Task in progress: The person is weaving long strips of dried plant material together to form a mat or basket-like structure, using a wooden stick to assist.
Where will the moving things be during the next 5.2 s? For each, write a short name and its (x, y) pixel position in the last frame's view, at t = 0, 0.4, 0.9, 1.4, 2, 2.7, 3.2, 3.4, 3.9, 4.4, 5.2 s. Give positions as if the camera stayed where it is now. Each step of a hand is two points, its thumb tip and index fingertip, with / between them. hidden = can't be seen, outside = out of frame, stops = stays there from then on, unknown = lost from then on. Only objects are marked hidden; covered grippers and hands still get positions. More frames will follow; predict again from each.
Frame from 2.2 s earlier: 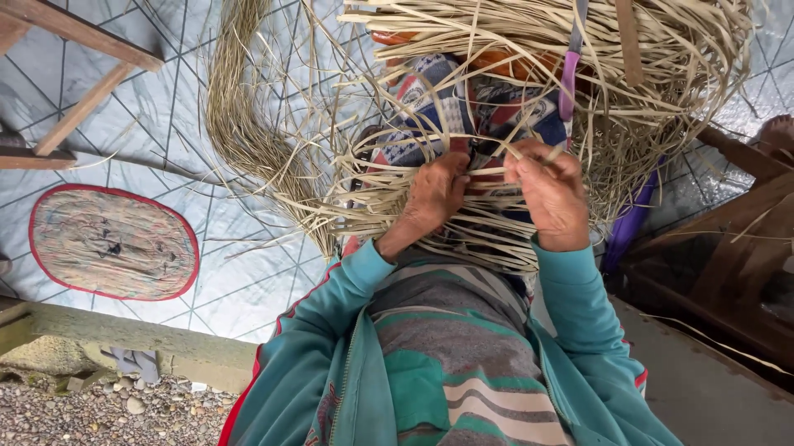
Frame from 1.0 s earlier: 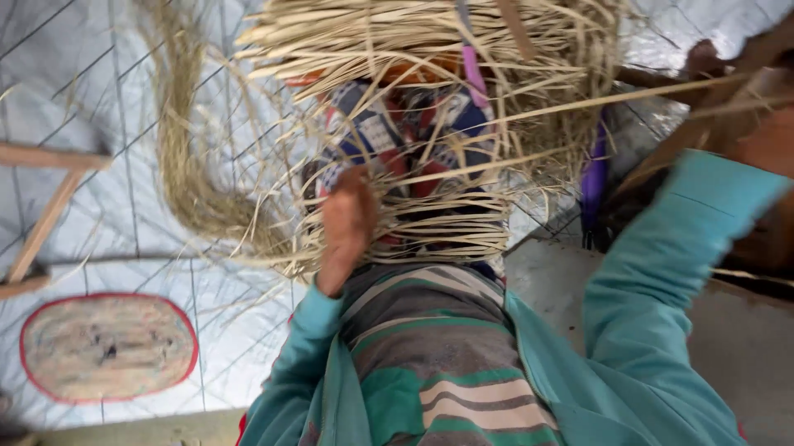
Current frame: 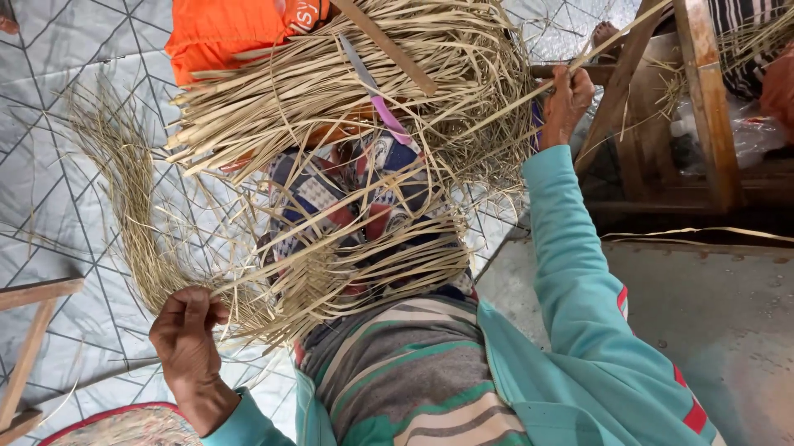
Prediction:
knife with pink handle: (375, 94) (375, 94) (375, 94) (366, 84) (366, 193) (330, 213) (345, 284) (329, 269) (317, 222) (318, 151) (318, 151)
long dried leaf strip: (397, 177) (324, 267) (340, 258) (342, 258) (332, 253) (356, 197) (367, 236) (365, 237) (328, 252) (322, 216) (285, 274)
left hand: (199, 296)/(202, 294) (256, 274)/(250, 262) (309, 236)/(311, 227) (322, 235)/(321, 226) (311, 227)/(313, 222) (351, 234)/(351, 228) (328, 228)/(333, 225) (358, 241)/(354, 219) (310, 222)/(313, 223) (293, 224)/(297, 227) (277, 253)/(289, 246)
right hand: (562, 67)/(557, 77) (537, 61)/(564, 37) (369, 84)/(370, 81) (380, 99)/(372, 86) (390, 200)/(388, 200) (354, 218)/(357, 220) (370, 270)/(382, 272) (363, 262)/(372, 267) (357, 222)/(356, 218) (321, 182)/(321, 170) (295, 235)/(292, 232)

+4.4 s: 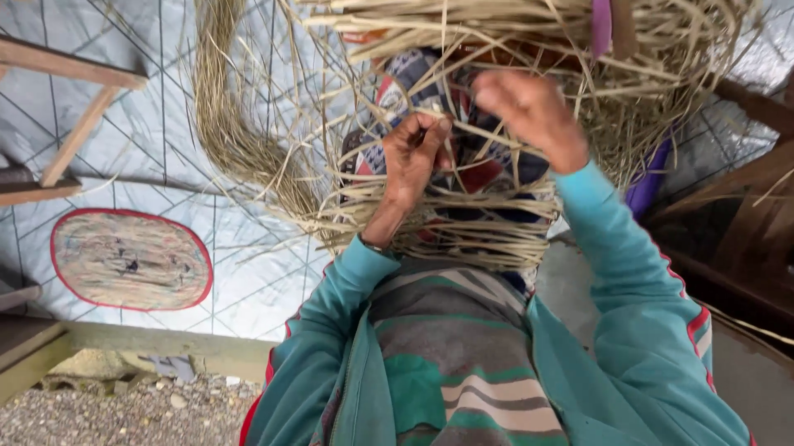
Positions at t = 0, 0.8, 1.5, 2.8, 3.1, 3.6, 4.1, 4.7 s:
long dried leaf strip: (478, 131) (415, 173) (420, 143) (370, 145) (417, 146) (439, 112) (465, 130) (562, 150)
left hand: (443, 126)/(446, 131) (425, 147)/(435, 146) (358, 139)/(359, 131) (232, 153)/(243, 163) (374, 139)/(370, 133) (407, 122)/(418, 110) (412, 120)/(418, 117) (430, 136)/(433, 111)
right hand: (491, 94)/(489, 82) (443, 139)/(441, 133) (457, 148)/(456, 155) (500, 130)/(498, 131) (457, 149)/(462, 150) (468, 147)/(457, 168) (529, 147)/(525, 152) (600, 97)/(591, 94)

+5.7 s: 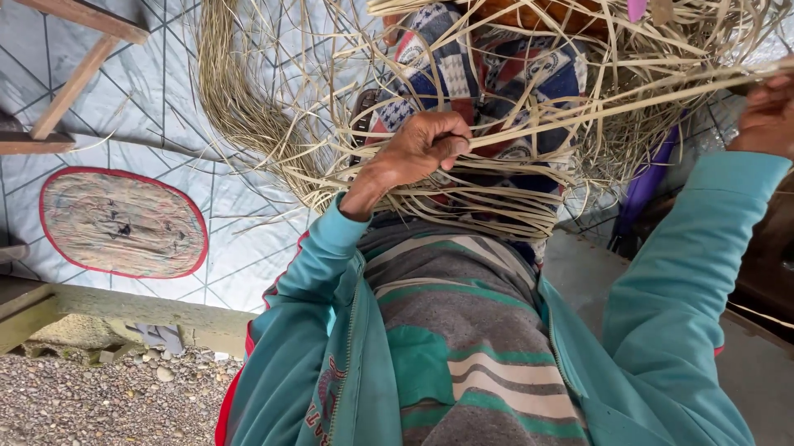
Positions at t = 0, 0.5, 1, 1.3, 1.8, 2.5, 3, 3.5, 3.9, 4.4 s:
long dried leaf strip: (595, 109) (474, 116) (454, 113) (458, 116) (492, 100) (447, 103) (453, 121) (455, 137) (452, 139) (443, 122)
partly woven straw piece: (428, 183) (428, 183) (428, 183) (428, 183) (428, 183) (425, 152) (423, 160) (436, 160) stops
left hand: (465, 144)/(466, 150) (440, 125)/(446, 135) (450, 117)/(448, 124) (443, 123)/(447, 134) (414, 133)/(417, 138) (410, 112)/(418, 119) (419, 120)/(424, 123) (415, 122)/(420, 125) (415, 126)/(416, 136) (413, 126)/(419, 134)
right hand: outside (491, 125)/(496, 99) (462, 107)/(460, 114) (474, 98)/(468, 109) (573, 55)/(567, 58) (474, 97)/(473, 98) (479, 124)/(475, 126) (472, 160)/(471, 158) (472, 154)/(467, 146) (471, 131)/(462, 128)

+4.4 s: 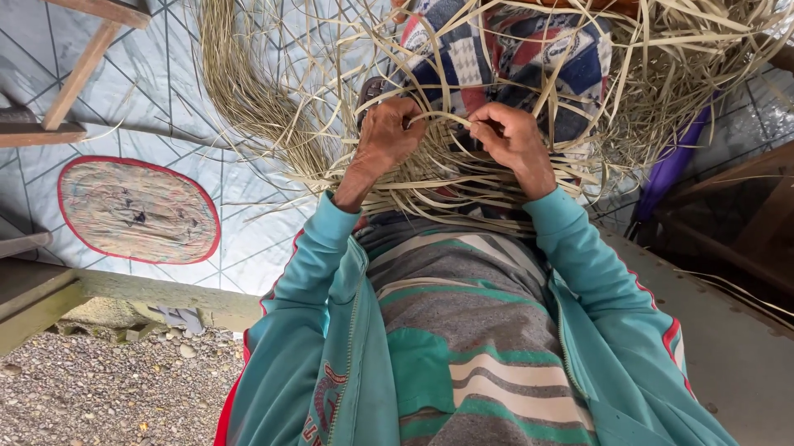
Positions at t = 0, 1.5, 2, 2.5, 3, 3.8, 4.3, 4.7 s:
left hand: (416, 119)/(422, 128) (421, 119)/(427, 123) (423, 125)/(427, 121) (421, 118)/(427, 123) (421, 119)/(422, 125) (416, 115)/(412, 125) (416, 112)/(409, 116) (427, 112)/(420, 114)
right hand: (477, 124)/(467, 121) (476, 125)/(471, 116) (468, 119)/(463, 109) (474, 113)/(466, 106) (464, 117)/(460, 112) (449, 107)/(458, 104) (442, 99)/(453, 92) (454, 105)/(465, 97)

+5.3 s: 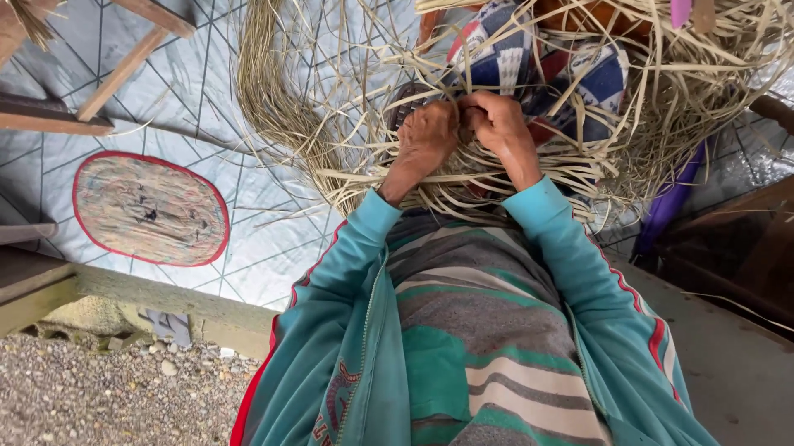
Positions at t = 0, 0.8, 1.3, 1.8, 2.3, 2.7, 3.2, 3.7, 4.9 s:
partly woven straw piece: (465, 159) (448, 167) (464, 166) (462, 171) (474, 165) (472, 165) (460, 170) (466, 175) (476, 168)
left hand: (463, 126)/(449, 124) (449, 128)/(455, 133) (450, 131)/(452, 135) (454, 134)/(457, 133) (459, 145)/(459, 147) (457, 139)/(462, 138) (454, 133)/(457, 138) (461, 127)/(459, 131) (490, 131)/(476, 134)
right hand: (471, 113)/(457, 104) (459, 148)/(467, 141) (487, 134)/(488, 132) (473, 156)/(473, 150) (499, 106)/(493, 100) (469, 127)/(475, 126) (473, 146)/(481, 137) (478, 156)/(490, 160) (484, 117)/(490, 113)

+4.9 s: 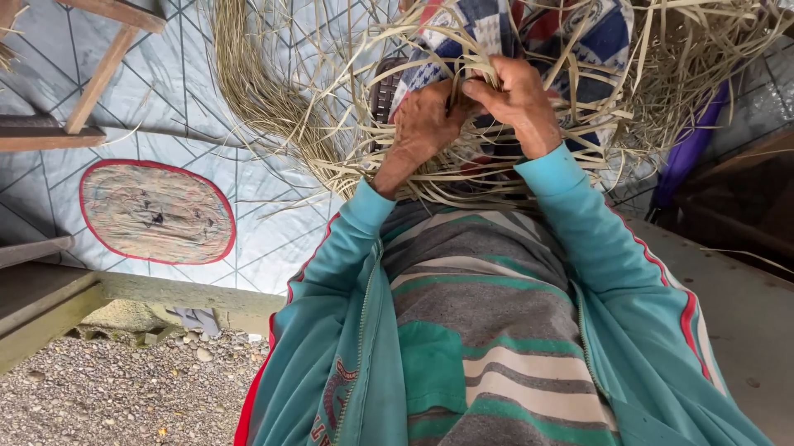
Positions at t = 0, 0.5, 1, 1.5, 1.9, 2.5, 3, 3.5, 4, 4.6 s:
left hand: (475, 105)/(461, 109) (457, 98)/(459, 112) (459, 106)/(461, 115) (465, 106)/(458, 120) (470, 101)/(464, 115) (477, 116)/(470, 110) (472, 109)/(473, 117) (467, 107)/(473, 119) (471, 116)/(473, 119) (483, 106)/(467, 100)
right hand: (468, 90)/(473, 84) (466, 112)/(472, 114) (496, 112)/(490, 114) (467, 125)/(471, 130) (469, 133)/(474, 131) (483, 103)/(484, 97) (478, 94)/(480, 92) (485, 113)/(485, 107) (486, 126)/(487, 119) (493, 117)/(494, 114)

